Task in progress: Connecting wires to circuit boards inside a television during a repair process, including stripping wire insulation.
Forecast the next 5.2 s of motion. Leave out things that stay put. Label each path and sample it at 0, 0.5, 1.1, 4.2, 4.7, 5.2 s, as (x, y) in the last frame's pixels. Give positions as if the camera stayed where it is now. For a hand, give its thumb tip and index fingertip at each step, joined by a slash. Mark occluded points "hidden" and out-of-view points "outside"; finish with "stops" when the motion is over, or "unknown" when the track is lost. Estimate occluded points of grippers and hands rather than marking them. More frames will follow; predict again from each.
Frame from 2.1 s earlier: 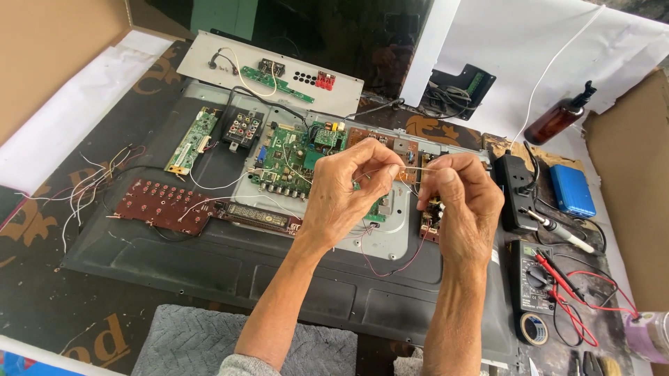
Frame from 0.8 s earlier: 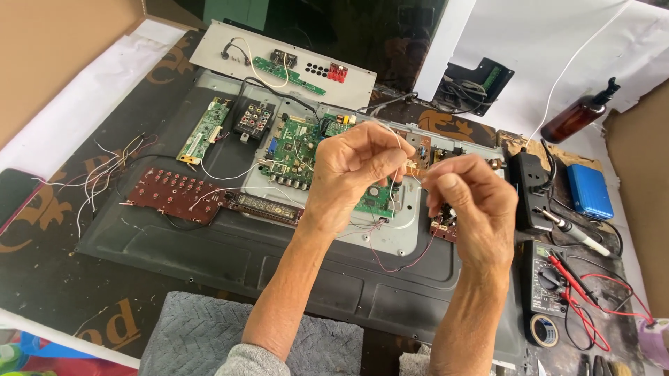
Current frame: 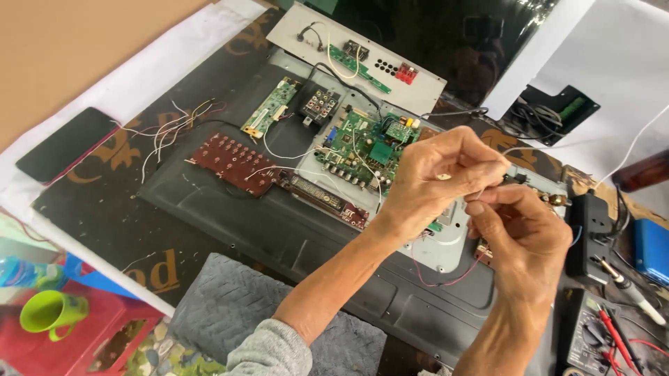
short white wire: (491, 180) (476, 188) (471, 200) hidden hidden (450, 157)
left hand: (495, 172)/(498, 166) (495, 171)/(486, 167) (464, 165)/(456, 162) unknown
right hand: (471, 202)/(478, 198) (462, 200)/(466, 201) (490, 208)/(507, 181) (420, 175)/(424, 168) (486, 186)/(480, 192) (514, 179)/(530, 180)

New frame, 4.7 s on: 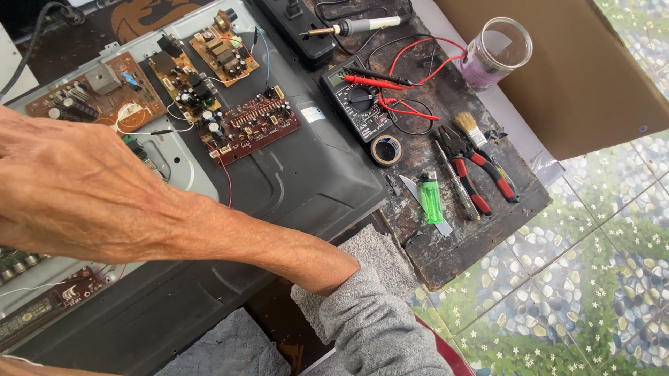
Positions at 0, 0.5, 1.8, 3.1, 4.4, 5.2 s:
short white wire: hidden outside outside outside hidden (11, 353)
right hand: (1, 176)/outside outside outside outside outside outside

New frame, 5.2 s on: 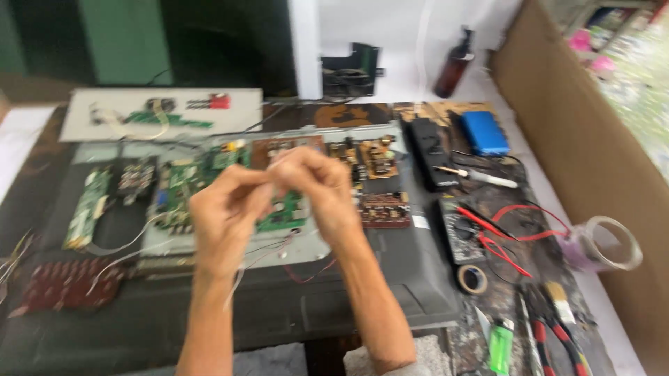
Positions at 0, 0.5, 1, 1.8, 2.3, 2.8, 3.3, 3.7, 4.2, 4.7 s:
short white wire: (243, 266) (228, 272) (262, 177) (268, 173) (275, 169) (258, 203) (216, 203) (215, 203) (223, 196) (250, 179)
left hand: (270, 184)/(274, 184) (260, 182)/(262, 177) (254, 177)/(257, 177) (249, 174)/(250, 185) (260, 176)/(253, 179) (240, 173)/(243, 172) (200, 167)/(198, 159) (145, 175)/(147, 167) (169, 172)/(169, 166) (246, 178)/(247, 175)
right hand: (279, 166)/(274, 171) (264, 174)/(258, 165) (260, 172)/(267, 166) (276, 166)/(282, 165) (296, 168)/(293, 164) (267, 166)/(276, 165) (224, 227)/(231, 218) (248, 203)/(252, 200) (272, 178)/(277, 177) (254, 191)/(255, 186)

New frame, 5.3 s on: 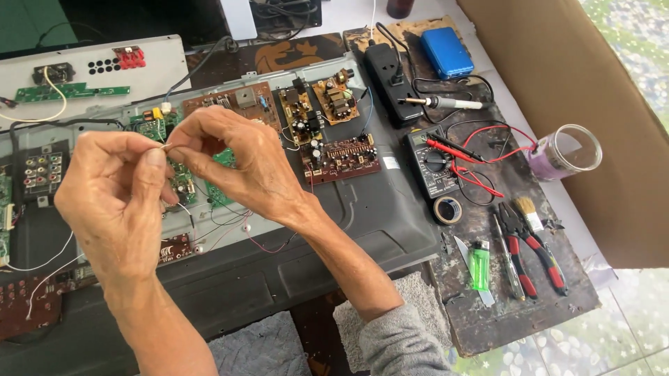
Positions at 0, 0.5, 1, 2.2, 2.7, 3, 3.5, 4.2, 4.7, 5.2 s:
short white wire: (167, 149) (168, 147) (162, 153) (84, 164) (90, 166) (95, 163) hidden hidden hidden hidden
red multimeter probe: (451, 150) (451, 150) (451, 150) (446, 146) (441, 138) (435, 133) (445, 123) (445, 134) (440, 120) (445, 129)
black multimeter probe: (456, 146) (456, 146) (456, 146) (448, 139) (457, 121) (449, 121) (453, 121) (448, 128) (448, 130) hidden
left hand: (158, 147)/(154, 149) (171, 144)/(160, 151) (162, 153)/(152, 152) (86, 177)/(88, 168) (96, 179)/(110, 174) (101, 177)/(111, 169) (109, 169)/(119, 166) unknown
right hand: (176, 152)/(177, 149) (185, 146)/(181, 142) (187, 145)/(180, 145) (465, 155)/(465, 142) (474, 127)/(473, 129) (462, 134)/(460, 134) (466, 133)/(468, 134) (471, 134)/(450, 126) (456, 137)/(448, 129) (432, 125)/(426, 117)

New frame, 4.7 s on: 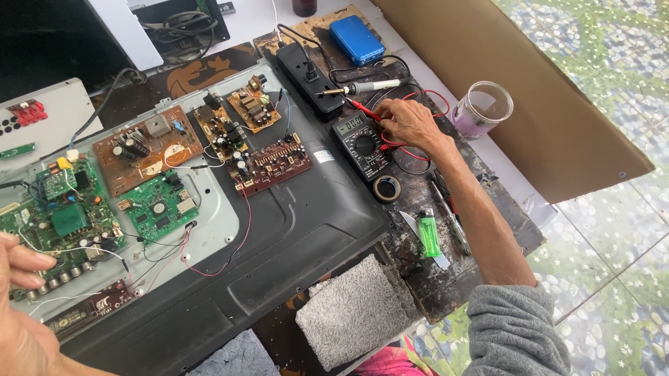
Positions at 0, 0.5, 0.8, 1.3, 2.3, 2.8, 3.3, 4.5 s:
short white wire: hidden hidden (38, 214) (63, 206) (185, 253) stops
red multimeter probe: (365, 110) (374, 117) (379, 122) stops
left hand: outside/(18, 239) (96, 301)/(38, 233) (34, 216)/(38, 210) (27, 229)/(30, 224) (284, 267)/(220, 227) (284, 271)/(228, 239) (286, 278)/(212, 252) (296, 232)/(252, 211)
right hand: (384, 123)/(375, 117) (350, 117)/(343, 111) (240, 184)/(230, 173) (226, 217)/(217, 171) (331, 233)/(347, 189) (328, 250)/(350, 200) (326, 254)/(355, 203) (399, 65)/(398, 54)

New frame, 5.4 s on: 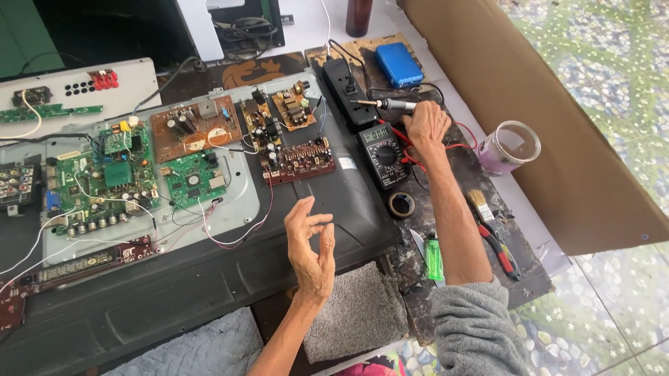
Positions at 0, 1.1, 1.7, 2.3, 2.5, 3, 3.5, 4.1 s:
small silvery strip: hidden (373, 258) (400, 249) (321, 152) (302, 227) (347, 292) (427, 247) (406, 203)
left hand: (326, 225)/(311, 203) (374, 263)/(376, 249) (360, 246)/(363, 250) (141, 215)/(151, 205) (171, 240)/(172, 243) (219, 254)/(210, 253) (176, 229)/(180, 226) (180, 226)/(185, 219)
right hand: (404, 121)/(414, 118) (374, 260)/(377, 252) (408, 256)/(408, 250) (321, 165)/(329, 148) (316, 231)/(311, 223) (351, 295)/(347, 291) (431, 255)/(431, 250) (414, 205)/(413, 199)

